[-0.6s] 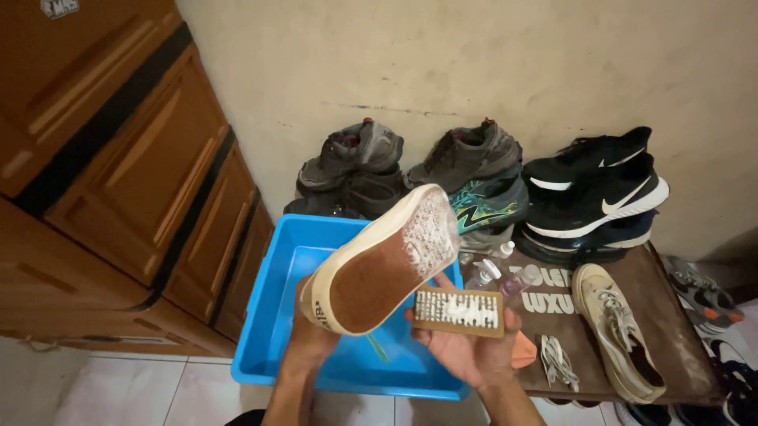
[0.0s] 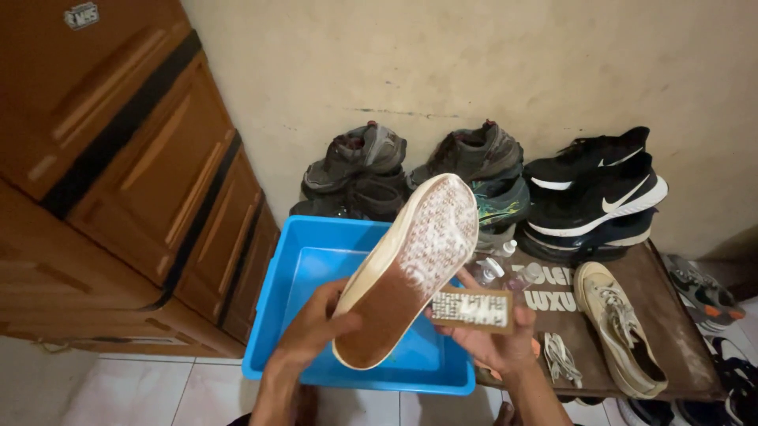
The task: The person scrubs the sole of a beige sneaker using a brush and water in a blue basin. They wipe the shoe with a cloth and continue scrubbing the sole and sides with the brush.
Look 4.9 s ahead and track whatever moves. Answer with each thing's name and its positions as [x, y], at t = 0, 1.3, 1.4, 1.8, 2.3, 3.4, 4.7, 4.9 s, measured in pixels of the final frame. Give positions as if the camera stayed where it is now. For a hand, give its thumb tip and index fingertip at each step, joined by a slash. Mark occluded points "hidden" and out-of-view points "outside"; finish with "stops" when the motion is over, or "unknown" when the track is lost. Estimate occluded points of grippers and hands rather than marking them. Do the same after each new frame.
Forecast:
beige sneaker with soapy brown sole: [406, 270] [394, 272] [390, 271] [391, 297] [390, 304] [404, 296] [396, 298] [395, 299]
wooden scrub brush with white bristles: [471, 309] [445, 316] [442, 312] [454, 281] [427, 289] [490, 250] [455, 253] [443, 268]
left hand: [362, 314]/[364, 278] [385, 322]/[358, 272] [366, 316]/[351, 265] [366, 304]/[373, 278] [370, 322]/[376, 285] [406, 347]/[381, 303] stops
right hand: [515, 311]/[445, 264] [475, 310]/[431, 275] [460, 312]/[443, 264] [433, 304]/[490, 234] [413, 318]/[436, 249] [475, 273]/[510, 215] [432, 271]/[476, 214] [425, 289]/[459, 227]

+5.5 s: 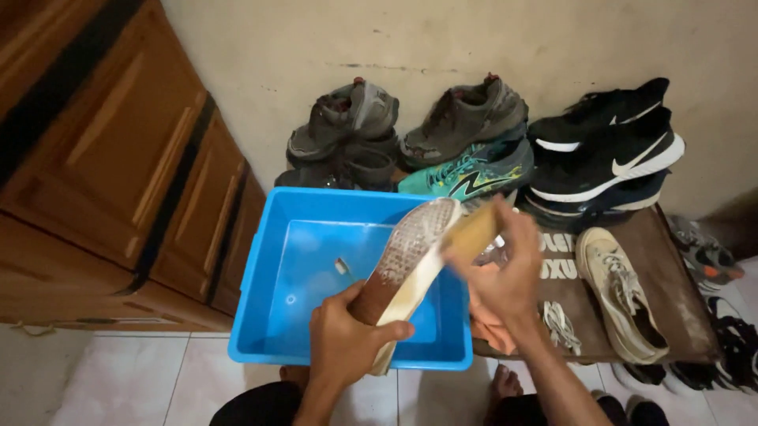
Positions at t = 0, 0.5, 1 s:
wooden scrub brush with white bristles: [470, 234] [435, 273] [475, 234]
right hand: [448, 257]/[498, 200] [412, 303]/[457, 229] [454, 252]/[486, 196]

